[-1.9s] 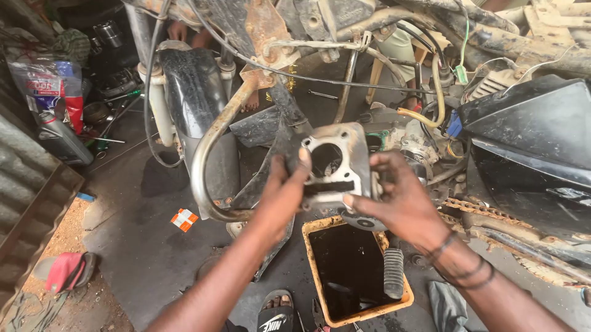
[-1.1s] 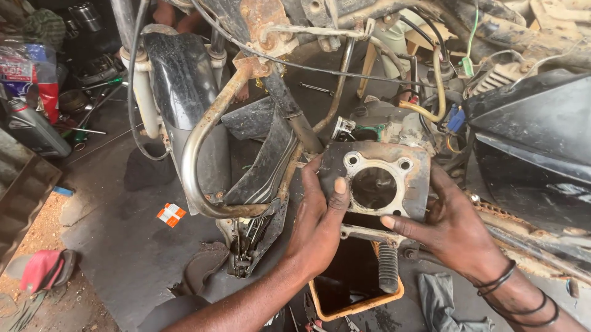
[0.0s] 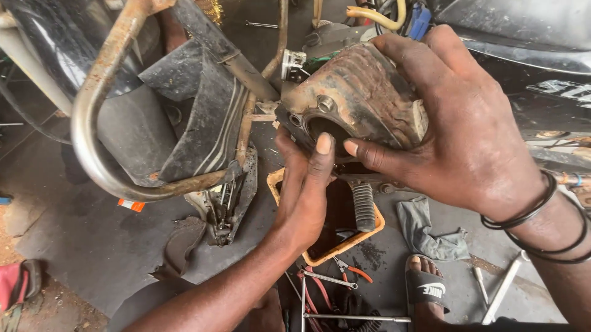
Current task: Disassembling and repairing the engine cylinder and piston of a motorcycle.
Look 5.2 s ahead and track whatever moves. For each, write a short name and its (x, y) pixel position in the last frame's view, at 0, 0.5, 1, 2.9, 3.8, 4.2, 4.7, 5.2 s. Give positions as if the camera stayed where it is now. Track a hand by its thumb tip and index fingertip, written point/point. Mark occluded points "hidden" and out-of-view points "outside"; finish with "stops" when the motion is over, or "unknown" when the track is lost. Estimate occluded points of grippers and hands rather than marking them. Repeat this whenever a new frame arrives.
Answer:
rusty engine cylinder block: (351, 111) (344, 132) (392, 149) outside hidden hidden hidden hidden
grey cloth rag: (427, 234) (427, 234) (427, 234) (427, 234) (427, 234) (426, 237) (435, 250) (444, 218)
left hand: (319, 143)/(284, 126) (309, 147)/(289, 115) (313, 130)/(297, 128) (349, 190)/(356, 140) (393, 253)/(382, 200) (395, 273)/(389, 221) (395, 293)/(384, 239) (490, 247)/(466, 212)
right hand: (359, 150)/(385, 36) (362, 162)/(383, 55) (396, 179)/(411, 76) outside unknown

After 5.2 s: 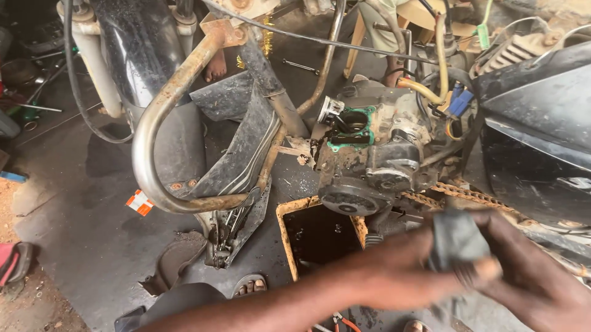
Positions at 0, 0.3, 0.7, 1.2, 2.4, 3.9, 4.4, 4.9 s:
grey cloth rag: (457, 244) (427, 265) (430, 230) (397, 232) (452, 297) (457, 309) stops
left hand: (490, 279)/(469, 254) (460, 311)/(447, 259) (442, 264)/(405, 187) (431, 256)/(389, 215) (381, 262)/(356, 209) (359, 202)/(336, 168) (350, 200)/(332, 166) (342, 181)/(322, 166)
right hand: (467, 280)/(452, 229) (438, 273)/(431, 234) (461, 262)/(446, 229) (405, 273)/(381, 242) (466, 309)/(444, 288) unknown

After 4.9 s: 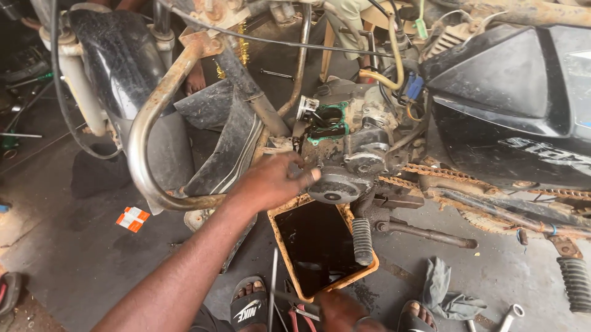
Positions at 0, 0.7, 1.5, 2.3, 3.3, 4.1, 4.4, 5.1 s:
steel T-handle socket wrench: hidden (403, 205) (369, 121) (361, 118) (363, 119) (368, 108) (372, 104) (363, 166)
left hand: (319, 175)/(300, 163) (306, 121)/(292, 118) (323, 167)/(316, 187) (324, 168)/(319, 183) (328, 168)/(320, 182) (324, 167)/(307, 179) (324, 172)/(306, 170) (328, 176)/(305, 169)
right hand: outside/(319, 328) (456, 247)/(454, 251) (422, 157)/(410, 144) (429, 142)/(416, 136) (442, 124)/(410, 114) (446, 125)/(421, 109) (436, 133)/(420, 109) (418, 197)/(410, 177)

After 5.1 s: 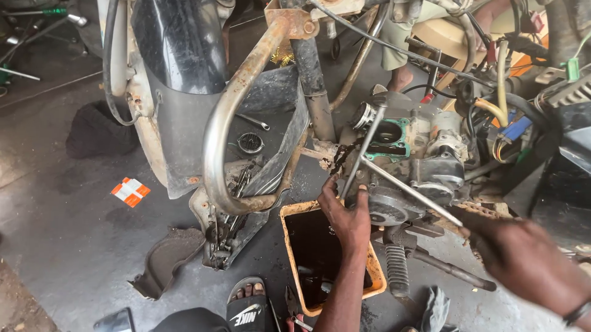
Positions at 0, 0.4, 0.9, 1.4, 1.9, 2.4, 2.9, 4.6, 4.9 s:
steel T-handle socket wrench: (408, 190) (393, 215) (372, 221) (368, 226) (370, 219) (411, 228) (448, 186) (416, 163) (428, 141)
left hand: (364, 192)/(336, 180) (361, 190)/(338, 168) (358, 181)/(341, 165) (361, 188)/(344, 169) (344, 189)/(329, 168) (341, 183)/(335, 178) (356, 187)/(348, 172) (340, 191)/(351, 177) (336, 191)/(349, 178)
right hand: (469, 236)/(459, 212) (419, 274)/(413, 259) (378, 273)/(364, 271) (368, 285)/(354, 276) (370, 268)/(355, 258) (408, 301)/(393, 284) (494, 269)/(479, 261) (527, 216)/(500, 200) (511, 209)/(481, 184)

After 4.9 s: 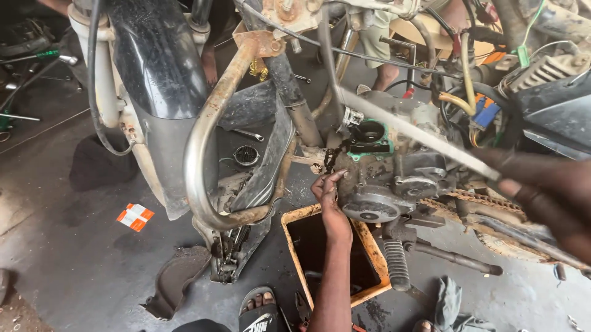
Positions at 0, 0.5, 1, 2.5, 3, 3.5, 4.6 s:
steel T-handle socket wrench: (414, 132) (420, 187) (418, 134) (397, 89) (389, 91) (384, 94) (383, 89)
left hand: (331, 189)/(343, 175) (333, 191)/(338, 177) (343, 180)/(348, 170) (358, 186)/(351, 174) (373, 182)/(359, 164) (388, 176)/(369, 160) (384, 180)/(364, 161)
right hand: (500, 193)/(469, 170) (506, 239)/(493, 219) (441, 172)/(419, 159) (387, 115)/(391, 101) (380, 115)/(380, 101) (375, 114)/(377, 102) (374, 112)/(375, 98)

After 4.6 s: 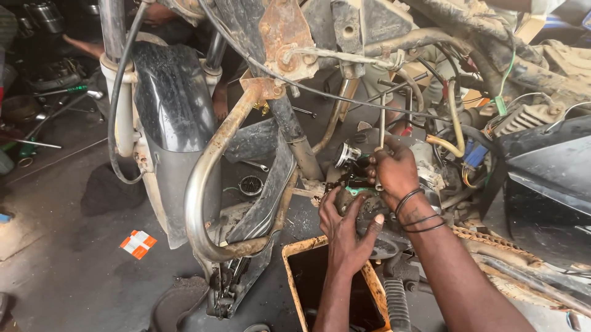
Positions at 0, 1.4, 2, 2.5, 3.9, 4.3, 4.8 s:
steel T-handle socket wrench: (382, 129) (383, 132) (385, 131) (398, 110) hidden hidden hidden
left hand: (385, 219)/(365, 198) (378, 235)/(363, 201) (374, 239)/(361, 200) (356, 216)/(345, 202) (346, 200)/(336, 187) (347, 197)/(337, 191) (336, 203)/(335, 190)
right hand: (375, 149)/(376, 136) (374, 154)/(378, 138) (375, 151)/(381, 137) (395, 191)/(399, 171) (435, 231)/(449, 210) (443, 227)/(436, 220) (453, 218)/(449, 220)

